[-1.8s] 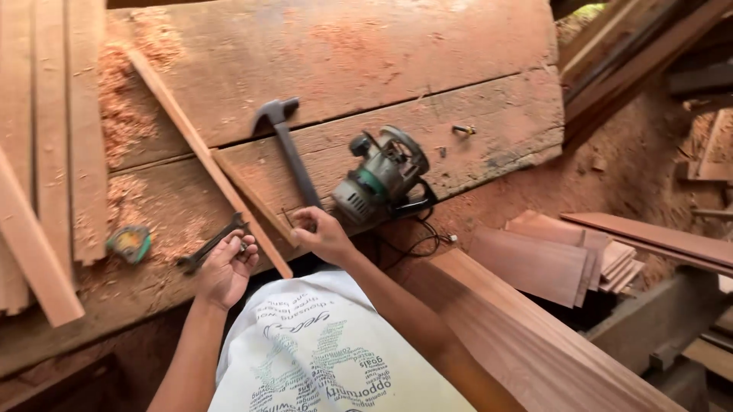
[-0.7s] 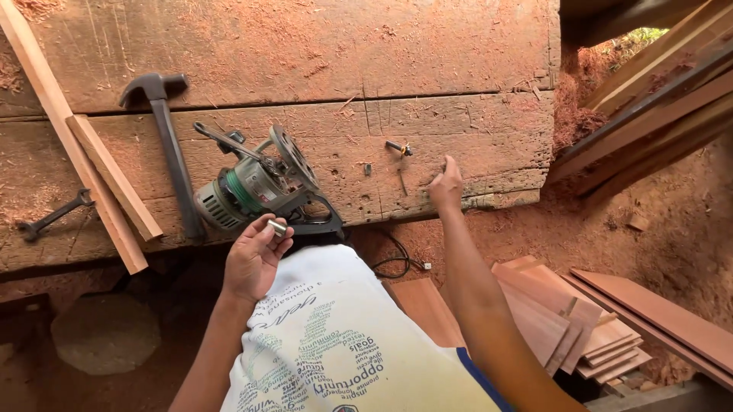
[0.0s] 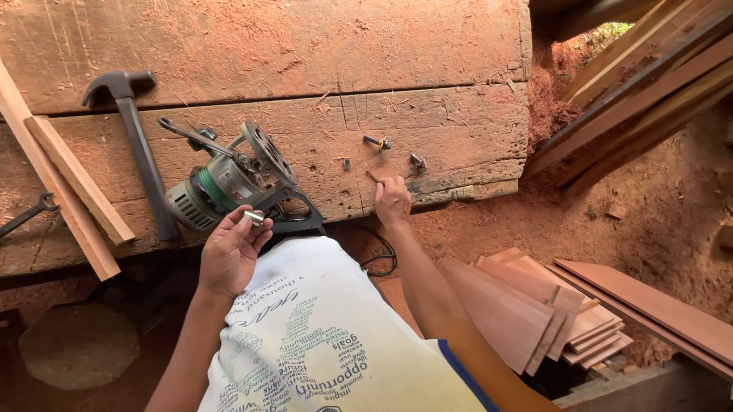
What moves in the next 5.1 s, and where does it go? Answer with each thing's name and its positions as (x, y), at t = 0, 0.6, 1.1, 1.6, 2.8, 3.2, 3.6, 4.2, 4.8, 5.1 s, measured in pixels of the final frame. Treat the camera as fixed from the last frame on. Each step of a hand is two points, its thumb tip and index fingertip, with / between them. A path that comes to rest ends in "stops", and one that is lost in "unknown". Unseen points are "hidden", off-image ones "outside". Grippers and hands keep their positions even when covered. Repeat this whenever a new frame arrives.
silver metal collet sleeve: (253, 216) (242, 227) (243, 226) (254, 225) (288, 239) (285, 239) hidden hidden hidden hidden
small dark metal sleeve: (346, 165) (346, 165) (358, 162) hidden (353, 182) stops
left hand: (244, 219)/(250, 209) (233, 229)/(238, 220) (225, 229)/(239, 216) (241, 226)/(250, 215) (284, 245)/(286, 222) (280, 243)/(283, 219) (250, 225)/(279, 225) (228, 231)/(252, 212) (230, 243)/(253, 242) (265, 251)/(265, 257)
right hand: (380, 183)/(382, 183) (376, 176)/(375, 163) (354, 163)/(359, 154) (357, 168)/(359, 162) (286, 255)/(270, 239) (284, 251)/(269, 235) (272, 246)/(248, 227) (231, 253)/(211, 227) (261, 247)/(241, 224) (276, 257)/(272, 245)

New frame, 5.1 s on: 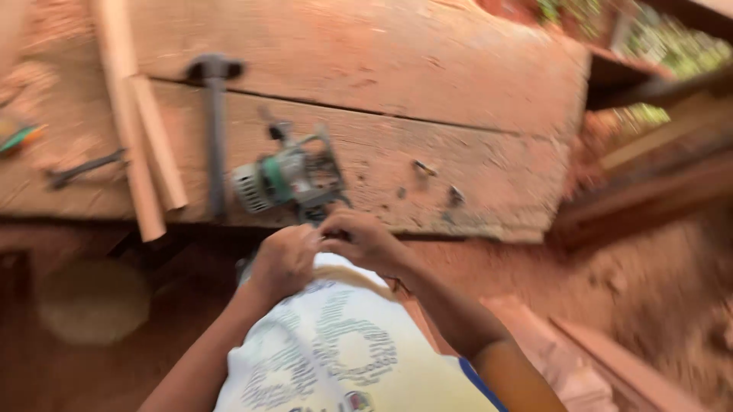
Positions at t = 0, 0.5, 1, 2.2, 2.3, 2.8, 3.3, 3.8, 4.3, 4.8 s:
silver metal collet sleeve: hidden (403, 209) (401, 214) (305, 229) (305, 229) (326, 221) (331, 220) (332, 224) (331, 236) (295, 244)
dark router bit with thick shank: (455, 196) (455, 196) (455, 196) (438, 194) (437, 194) (408, 197) (370, 215) (360, 230) (346, 235) (300, 249)
left hand: (315, 239)/(311, 245) (292, 240)/(292, 259) (291, 234)/(298, 229) (300, 230)/(305, 220) (301, 231)/(306, 221) (318, 223)/(325, 216) (321, 217)/(331, 214) (321, 223)/(330, 215) (324, 240)/(330, 227) (283, 244)/(292, 238)
right hand: (323, 247)/(322, 234) (407, 217)/(405, 214) (401, 213)/(397, 206) (432, 199)/(444, 188) (430, 199)/(444, 187) (407, 206)/(413, 192) (373, 226)/(377, 204) (358, 239)/(365, 220) (353, 240)/(357, 219) (317, 253)/(323, 232)

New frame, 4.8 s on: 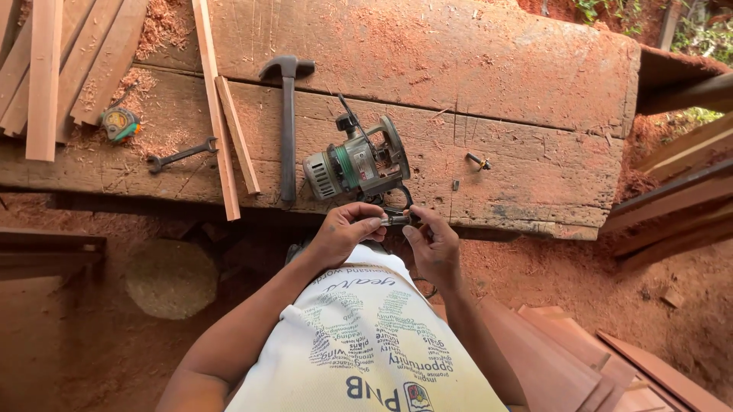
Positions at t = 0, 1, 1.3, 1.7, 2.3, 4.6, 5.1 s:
silver metal collet sleeve: (386, 221) (399, 275) (449, 283) (521, 312) hidden hidden hidden
dark router bit with thick shank: (401, 220) (416, 285) (461, 293) (525, 317) hidden outside hidden
left hand: (377, 220)/(383, 216) (392, 269)/(398, 269) (444, 284)/(457, 266) (530, 313)/(534, 313) (544, 309)/(546, 309) unknown
right hand: (407, 229)/(414, 209) (407, 290)/(420, 277) (455, 302)/(468, 288) (517, 324)/(518, 308) (535, 322)/(538, 307) (544, 358)/(544, 359) (522, 258)/(520, 253)

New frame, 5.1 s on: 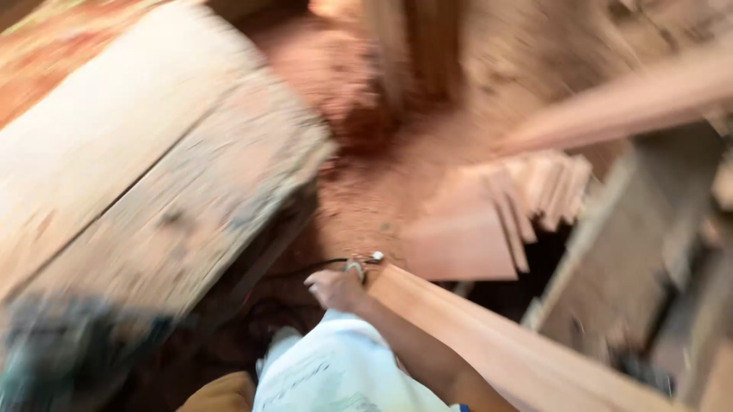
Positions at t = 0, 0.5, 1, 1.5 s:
small dark metal sleeve: (147, 384) (147, 384) (147, 384) (150, 276)
right hand: (310, 290)/(307, 284) (248, 337)/(243, 327) (218, 269)/(216, 259) (195, 249)/(192, 243)

